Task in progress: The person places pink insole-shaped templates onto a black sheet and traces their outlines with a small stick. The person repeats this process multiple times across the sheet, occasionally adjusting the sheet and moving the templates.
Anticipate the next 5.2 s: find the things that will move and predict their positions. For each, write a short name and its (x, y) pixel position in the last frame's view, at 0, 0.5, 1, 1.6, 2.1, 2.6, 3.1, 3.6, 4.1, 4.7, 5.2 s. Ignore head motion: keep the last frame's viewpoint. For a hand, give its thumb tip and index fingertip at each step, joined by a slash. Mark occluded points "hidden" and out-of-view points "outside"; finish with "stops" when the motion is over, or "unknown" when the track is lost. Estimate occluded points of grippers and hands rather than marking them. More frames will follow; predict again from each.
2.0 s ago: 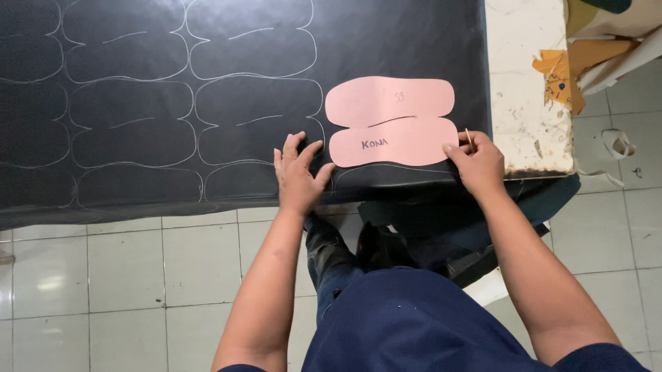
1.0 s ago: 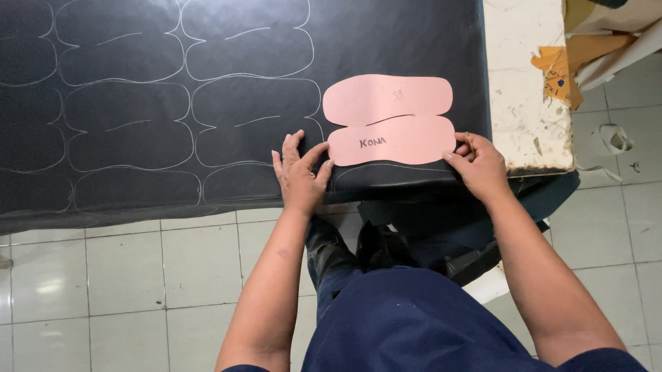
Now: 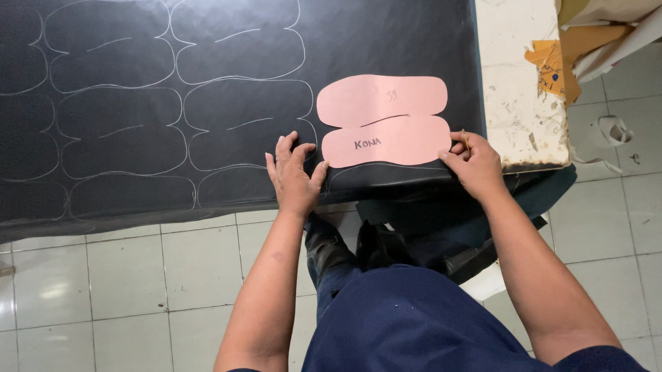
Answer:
pink double-insole template marked KONA: (384, 120) (381, 120) (381, 120) (382, 119) (382, 150) stops
thin gold tracing stick: (463, 136) (461, 134) (461, 134) hidden hidden (360, 151) (335, 166) (342, 143) (316, 127) (430, 110) (436, 107)
left hand: (327, 164)/(314, 150) (327, 165)/(322, 149) (327, 165)/(320, 148) (329, 166)/(322, 151) (395, 181)/(384, 154) (400, 189)/(393, 159) (406, 199)/(406, 177) (397, 208)/(391, 180) (395, 216)/(390, 191) (393, 216)/(388, 187) (395, 214)/(392, 184)
right hand: (442, 155)/(452, 138) (441, 153)/(450, 137) (441, 153)/(450, 136) (441, 154)/(451, 136) (429, 137)/(434, 130) (359, 156)/(359, 155) (335, 173)/(337, 173) (337, 146)/(339, 145) (311, 131)/(315, 129) (426, 113)/(426, 113) (434, 103)/(432, 104)

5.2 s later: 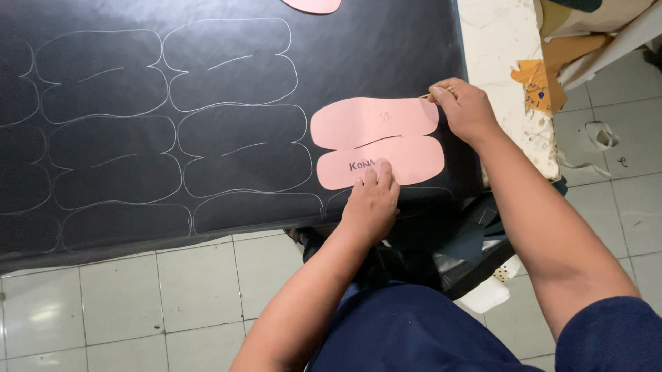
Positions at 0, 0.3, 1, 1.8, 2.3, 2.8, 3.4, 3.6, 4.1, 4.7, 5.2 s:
pink double-insole template marked KONA: (378, 142) (378, 142) (378, 142) (378, 142) (378, 142) (378, 142) (385, 144) (385, 131) (376, 55) stops
thin gold tracing stick: (439, 93) (447, 98) (459, 165) (411, 151) (375, 142) (403, 134) (472, 154) hidden hidden hidden hidden
left hand: (395, 212)/(391, 178) (395, 209)/(390, 180) (395, 187)/(389, 179) (375, 181)/(384, 170) (367, 181)/(385, 173) (367, 183)/(384, 173) (365, 181)/(381, 170) (360, 171)/(370, 158) (319, 100)/(308, 76) (316, 101)/(301, 76) (317, 100)/(306, 79)
right hand: (436, 88)/(433, 90) (445, 95)/(443, 97) (454, 167)/(454, 164) (404, 154)/(401, 156) (376, 143)/(372, 143) (396, 135)/(397, 135) (448, 158)/(452, 162) (447, 145)/(448, 148) (431, 72)/(441, 65) (426, 79)/(444, 62) (427, 80)/(443, 64)

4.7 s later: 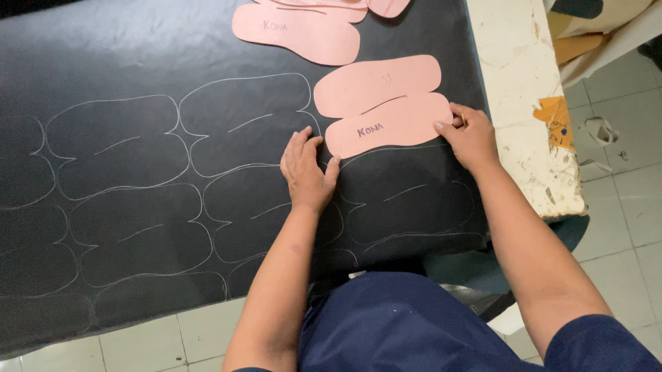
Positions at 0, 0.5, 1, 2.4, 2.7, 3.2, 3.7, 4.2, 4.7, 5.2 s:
thin gold tracing stick: hidden hidden hidden (344, 139) (332, 138) (343, 105) (331, 60) (440, 47) (447, 87) (467, 119)
left hand: (336, 161)/(320, 140) (337, 160)/(325, 141) (337, 159)/(326, 141) (406, 168)/(406, 150) (404, 166)/(406, 149) (397, 160)/(399, 141) (395, 161)/(393, 140) (393, 161)/(391, 142) (395, 162)/(394, 142) (392, 133)/(389, 136)
right hand: (438, 126)/(453, 107) (440, 128)/(453, 110) (442, 128)/(453, 110) (339, 145)/(340, 146) (327, 146)/(331, 146) (339, 107)/(340, 106) (326, 65)/(328, 66) (433, 46)/(432, 46) (442, 83)/(441, 83) (463, 118)/(460, 118)

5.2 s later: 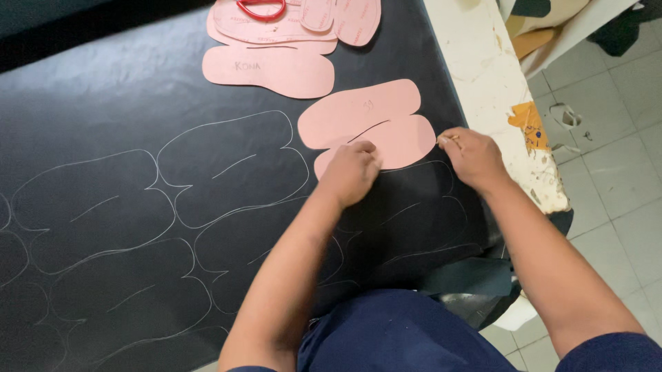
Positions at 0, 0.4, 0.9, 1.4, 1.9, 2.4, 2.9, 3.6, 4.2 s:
pink double-insole template marked KONA: (367, 131) (367, 131) (367, 131) (367, 131) (367, 131) (363, 134) (314, 164) stops
thin gold tracing stick: (447, 139) (379, 171) (386, 168) (368, 131) (409, 113) (453, 130) (446, 113) (446, 101) (458, 138)
left hand: (378, 161)/(375, 163) (364, 137)/(375, 154) (366, 153)/(373, 155) (366, 175)/(374, 158) (366, 176)/(375, 158) (336, 161)/(312, 153) (288, 204)/(264, 196) (292, 207)/(262, 202) (290, 208)/(262, 202)
right hand: (443, 139)/(440, 139) (375, 175)/(375, 170) (381, 170)/(376, 170) (369, 131)/(365, 132) (407, 113)/(406, 116) (448, 131)/(434, 135) (456, 91)/(438, 108) (441, 96)/(432, 100) (453, 132)/(443, 132)

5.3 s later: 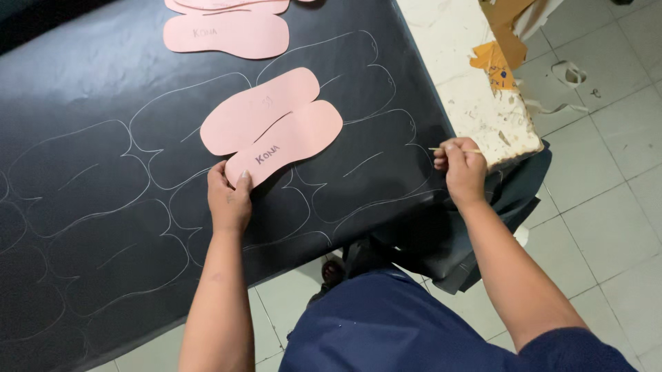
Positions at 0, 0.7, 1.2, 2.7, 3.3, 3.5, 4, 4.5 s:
pink double-insole template marked KONA: (271, 127) (215, 181) (220, 182) (216, 181) (202, 179) (197, 185) (192, 192) (159, 213)
thin gold tracing stick: (454, 150) (451, 168) (492, 198) (377, 162) (320, 195) (318, 201) (321, 196) (298, 169)
left hand: (245, 172)/(227, 162) (207, 234)/(182, 229) (215, 235)/(182, 224) (256, 262)/(248, 259) (239, 223)/(193, 211) (235, 229)/(184, 227) (226, 240)/(180, 236) (202, 257)/(157, 259)
right hand: (450, 145)/(443, 147) (443, 164)/(437, 161) (477, 199)/(479, 186) (371, 172)/(374, 157) (313, 198)/(309, 196) (311, 202)/(306, 200) (313, 194)/(309, 195) (294, 170)/(289, 165)

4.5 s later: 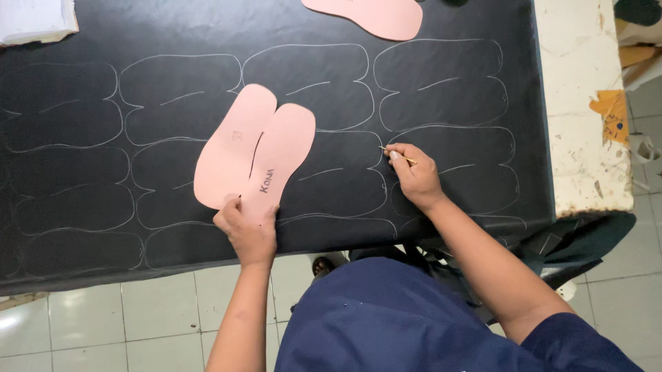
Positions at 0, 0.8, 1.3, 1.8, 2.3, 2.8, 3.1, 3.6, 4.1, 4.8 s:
pink double-insole template marked KONA: (255, 155) (255, 150) (254, 150) (254, 149) (192, 155) (81, 141) (79, 142) stops
thin gold tracing stick: (397, 155) (390, 108) (390, 86) (384, 69) (304, 94) (251, 73) (260, 89) (260, 116) (274, 162) (281, 207)
left hand: (274, 209)/(236, 198) (238, 200)/(229, 203) (237, 200)/(229, 203) (238, 203)/(230, 205) (172, 210)/(162, 207) (68, 192)/(60, 188) (69, 191)/(65, 190) (71, 188)/(62, 187) stops
right hand: (394, 154)/(388, 148) (385, 106)/(379, 101) (387, 84)/(381, 81) (381, 66)/(373, 68) (299, 93)/(292, 93) (244, 69)/(243, 66) (255, 83)/(251, 85) (254, 112)/(254, 111) (271, 156)/(269, 156) (278, 203)/(276, 200)

